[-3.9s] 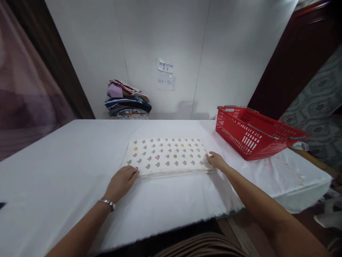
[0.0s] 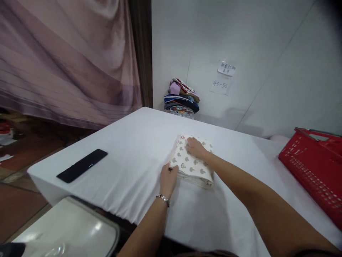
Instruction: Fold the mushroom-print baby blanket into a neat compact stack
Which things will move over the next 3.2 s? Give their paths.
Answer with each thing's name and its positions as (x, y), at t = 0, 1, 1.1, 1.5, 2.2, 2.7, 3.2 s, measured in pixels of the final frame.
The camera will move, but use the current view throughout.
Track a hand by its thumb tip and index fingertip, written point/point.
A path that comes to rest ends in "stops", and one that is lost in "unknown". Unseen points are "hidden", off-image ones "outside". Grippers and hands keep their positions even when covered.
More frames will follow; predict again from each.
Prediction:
white mushroom-print baby blanket: (191, 162) (194, 157) (193, 157) (192, 157) (195, 157) stops
left hand: (178, 166)/(176, 168) (179, 147)/(178, 144) (179, 147)/(178, 144) (180, 147)/(179, 144) (183, 154)/(177, 147) stops
right hand: (187, 147)/(185, 142) (197, 159)/(197, 153) (199, 153)/(201, 146) (202, 148)/(205, 142) (205, 183)/(209, 165) (202, 175)/(207, 159) (214, 183)/(213, 166)

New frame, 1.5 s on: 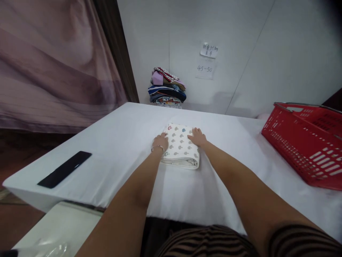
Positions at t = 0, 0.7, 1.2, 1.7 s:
left hand: (166, 137)/(166, 135) (169, 143)/(163, 138) stops
right hand: (189, 135)/(192, 129) (192, 166)/(195, 150) (188, 159)/(192, 144) (199, 165)/(198, 150)

